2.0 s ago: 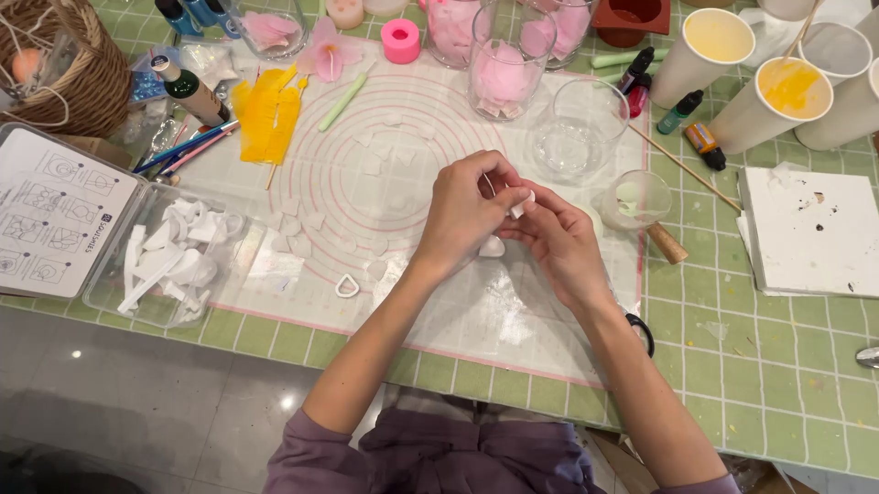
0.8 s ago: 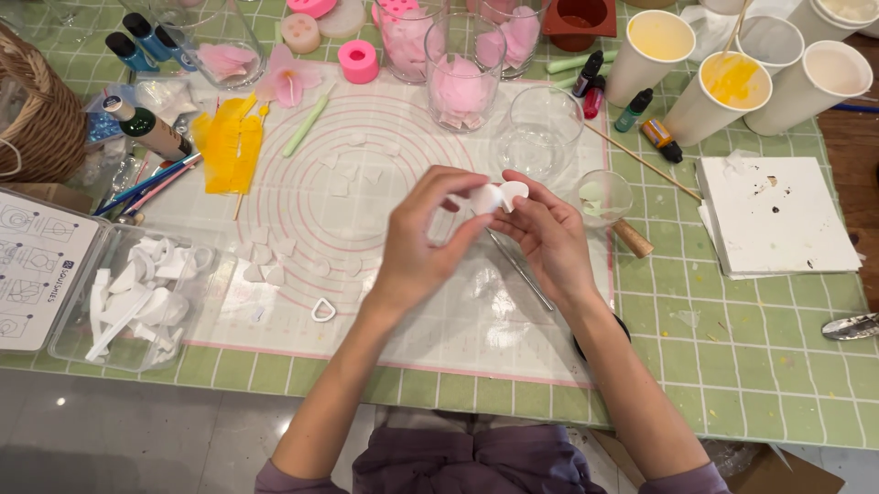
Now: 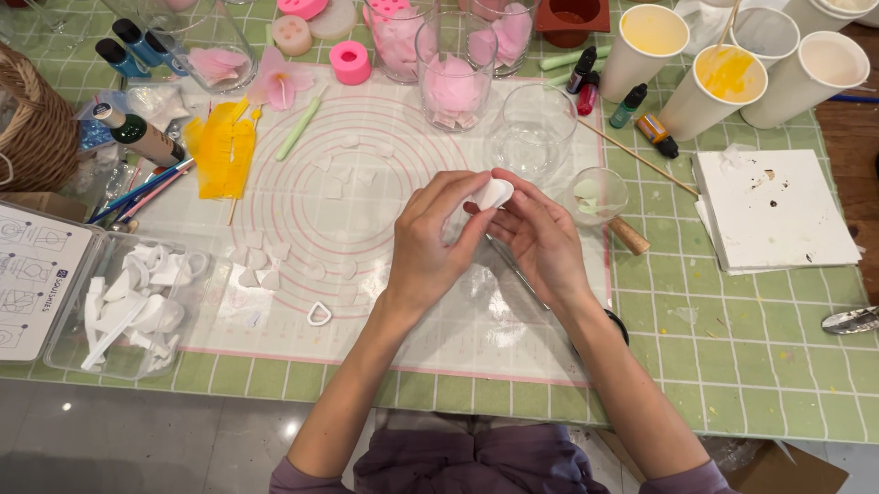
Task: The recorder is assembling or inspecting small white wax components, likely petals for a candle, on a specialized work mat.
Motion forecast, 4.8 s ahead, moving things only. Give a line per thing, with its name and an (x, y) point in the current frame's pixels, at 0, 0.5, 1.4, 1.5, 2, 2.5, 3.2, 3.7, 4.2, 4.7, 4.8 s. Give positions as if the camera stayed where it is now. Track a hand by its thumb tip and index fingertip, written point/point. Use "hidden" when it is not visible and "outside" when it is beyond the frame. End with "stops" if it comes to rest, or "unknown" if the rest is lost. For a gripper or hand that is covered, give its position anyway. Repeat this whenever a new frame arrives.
white petal mold half (concave): (500, 193) (498, 196) (505, 201) (509, 201) (540, 201) (537, 179) (482, 179) (483, 188) stops
white petal mold half (convex): (486, 196) (486, 199) (507, 216) (511, 216) (537, 213) (531, 195) (466, 199) (469, 200) hidden hidden hidden
left hand: (488, 215)/(486, 176) (494, 217)/(492, 178) (507, 252)/(481, 147) (525, 263)/(511, 162) (556, 225)/(555, 176) (540, 218)/(534, 159) (481, 196)/(482, 170) (487, 196)/(485, 186) stops
right hand: (520, 194)/(494, 172) (519, 194)/(494, 173) (498, 221)/(494, 194) (504, 221)/(500, 192) (542, 220)/(532, 191) (559, 197)/(543, 151) (474, 218)/(488, 138) (487, 210)/(486, 160) (489, 197)/(480, 161) (498, 199)/(487, 166) (500, 201)/(487, 166)

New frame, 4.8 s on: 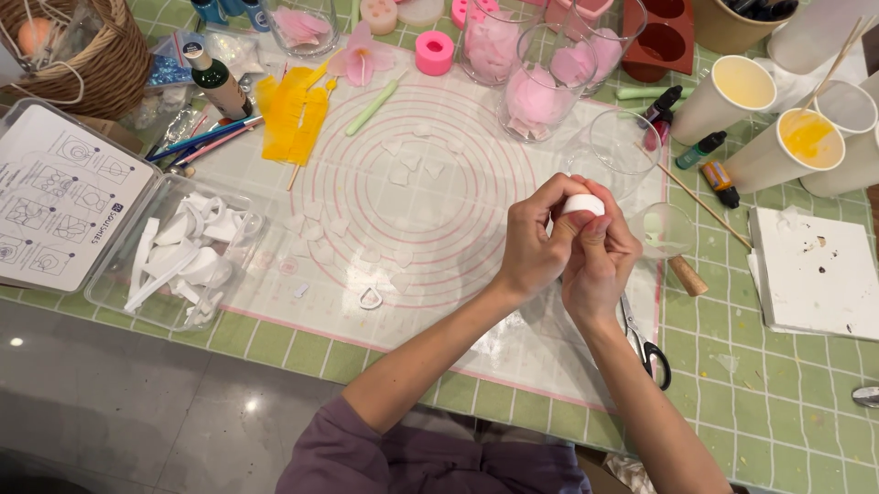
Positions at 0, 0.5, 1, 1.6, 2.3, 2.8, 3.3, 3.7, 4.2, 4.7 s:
white petal mold half (concave): (585, 204) (611, 216) (619, 219) (620, 214) (600, 218) (594, 211) (589, 210) (587, 198) (584, 207) (597, 222)
white petal mold half (convex): hidden (603, 230) (607, 236) (615, 230) (589, 226) (590, 221) (586, 219) (572, 204) (574, 211) (506, 303)
left hand: (586, 209)/(586, 203) (611, 243)/(616, 210) (612, 248)/(623, 211) (614, 254)/(621, 212) (610, 233)/(598, 217) (603, 227)/(594, 214) (601, 226)/(589, 212) (567, 198)/(587, 190) (590, 219)/(573, 196) (536, 255)/(540, 241)
right hand: (604, 218)/(587, 182) (606, 258)/(628, 177) (614, 261)/(637, 185) (625, 238)/(636, 189) (605, 224)/(600, 207) (603, 217)/(598, 204) (598, 216)/(593, 202) (581, 224)/(599, 177) (587, 224)/(589, 197) (615, 232)/(595, 199)

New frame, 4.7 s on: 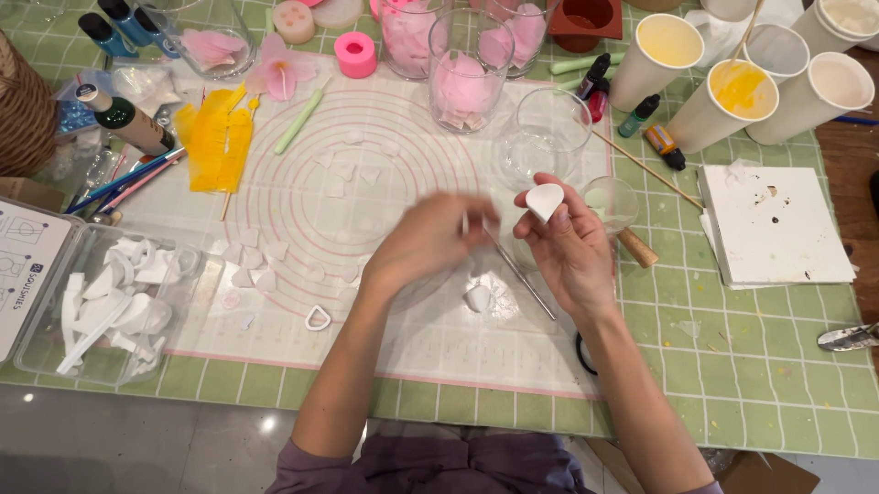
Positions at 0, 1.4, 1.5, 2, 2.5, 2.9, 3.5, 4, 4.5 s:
white petal mold half (concave): (544, 202) (549, 234) (554, 238) (555, 240) (545, 230) (502, 224) (500, 232) stops
thin white wax petal: (544, 196) (513, 203) (516, 204) (526, 205) (483, 176) (372, 152) (357, 136) stops
left hand: (489, 244)/(493, 229) (503, 202)/(495, 195) (505, 203)/(499, 197) (516, 206)/(520, 194) (478, 180)/(480, 173) (361, 139)/(359, 134) (345, 129)/(347, 114) (336, 269)/(341, 261) (336, 278)/(345, 271)
right hand: (562, 210)/(540, 178) (523, 218)/(517, 208) (524, 220)/(519, 214) (523, 220)/(524, 212) (532, 215)/(525, 199) (515, 228)/(495, 209) (522, 231)/(502, 213) (514, 229)/(491, 221) (514, 230)/(497, 218)

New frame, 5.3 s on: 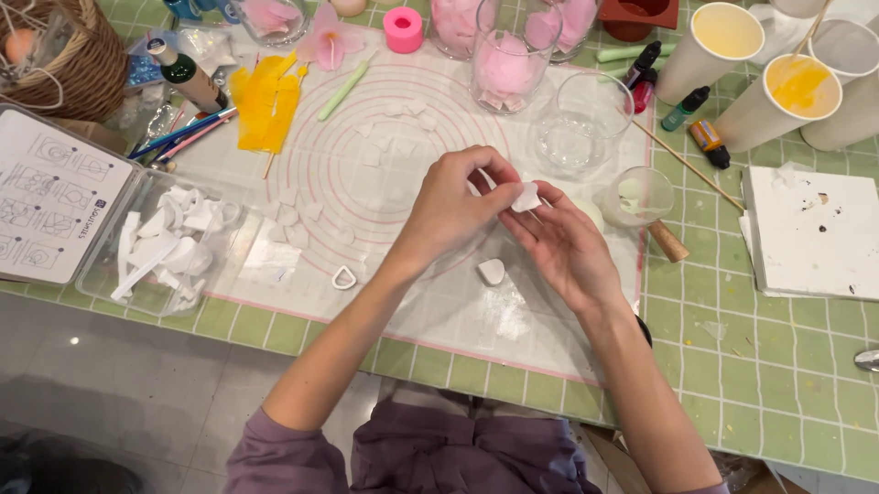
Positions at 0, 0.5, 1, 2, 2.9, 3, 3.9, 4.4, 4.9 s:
white petal mold half (concave): (526, 200) (532, 192) (530, 200) (547, 187) (558, 194) (559, 197) (550, 198) (557, 200) (604, 96)
white petal mold half (convex): (492, 272) (492, 272) (492, 272) (512, 199) (549, 207) (551, 211) (543, 211) (549, 213) (594, 116)
thin white wax petal: (526, 193) (533, 187) (530, 196) (548, 183) hidden hidden hidden hidden hidden
left hand: (519, 190)/(513, 187) (523, 185)/(516, 184) (524, 190)/(522, 182) (524, 214)/(518, 185) (548, 214)/(541, 189) (550, 217)/(540, 188) (543, 227)/(538, 186) (537, 213)/(553, 179) (589, 111)/(601, 92)
right hand: (545, 211)/(533, 186) (540, 207)/(531, 173) (547, 199)/(527, 173) (570, 194)/(555, 171) (552, 215)/(555, 175) (555, 218)/(556, 185) (550, 224)/(557, 190) (546, 224)/(577, 189) (576, 139)/(622, 70)

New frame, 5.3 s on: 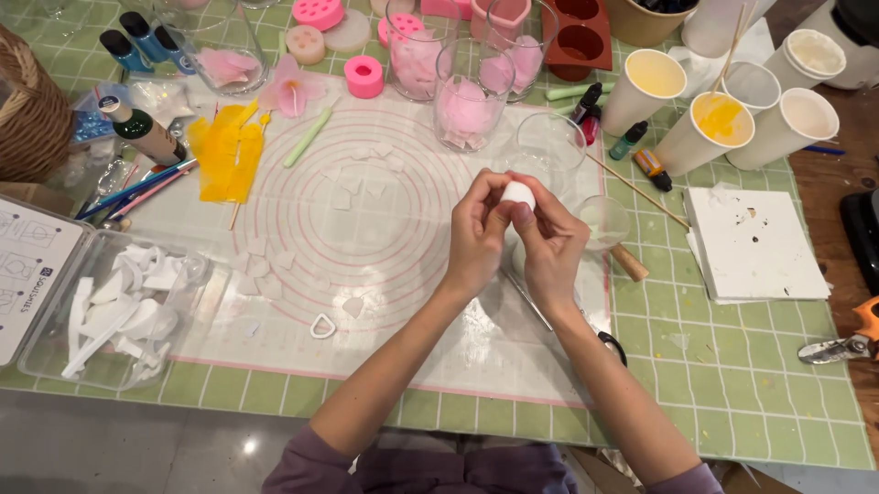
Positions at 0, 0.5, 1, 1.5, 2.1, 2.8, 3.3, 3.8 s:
white petal mold half (concave): (519, 192) (510, 196) (506, 196) (515, 190) (534, 207) (529, 216) (528, 197) (525, 205)
white petal mold half (convex): (515, 202) (515, 202) (514, 202) (514, 202) (536, 218) (529, 214) (524, 211) (524, 220)
left hand: (516, 201)/(518, 192) (508, 201)/(512, 196) (505, 198)/(507, 200) (505, 203)/(511, 187) (549, 236)/(549, 182) (522, 211)/(533, 202) (532, 227)/(525, 168) (538, 231)/(533, 200)
right hand: (515, 205)/(516, 177) (516, 199)/(511, 186) (512, 198)/(506, 186) (510, 209)/(517, 172) (533, 220)/(539, 200) (526, 219)/(523, 213) (537, 217)/(535, 187) (542, 233)/(535, 189)

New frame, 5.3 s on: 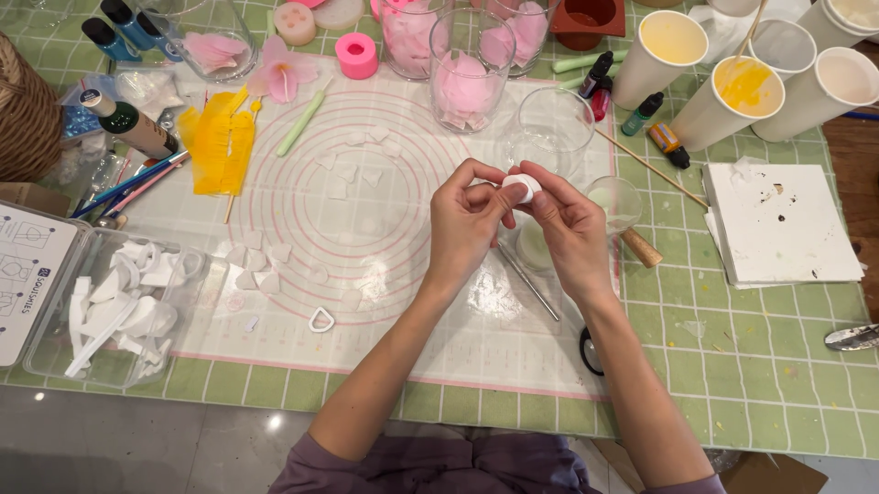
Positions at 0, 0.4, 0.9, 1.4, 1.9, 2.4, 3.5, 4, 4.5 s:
left hand: (521, 184)/(507, 187) (536, 202)/(521, 153) (537, 208)/(539, 172) (518, 202)/(529, 184) (518, 203)/(528, 193) (520, 203)/(527, 196) (515, 183)/(526, 168) (513, 187)/(523, 178) (526, 197)/(515, 170)
right hand: (535, 192)/(522, 164) (533, 209)/(536, 167) (561, 223)/(542, 172) (518, 216)/(549, 150) (520, 212)/(518, 177) (522, 209)/(519, 180) (554, 188)/(533, 153) (529, 196)/(523, 155) (532, 198)/(528, 162)

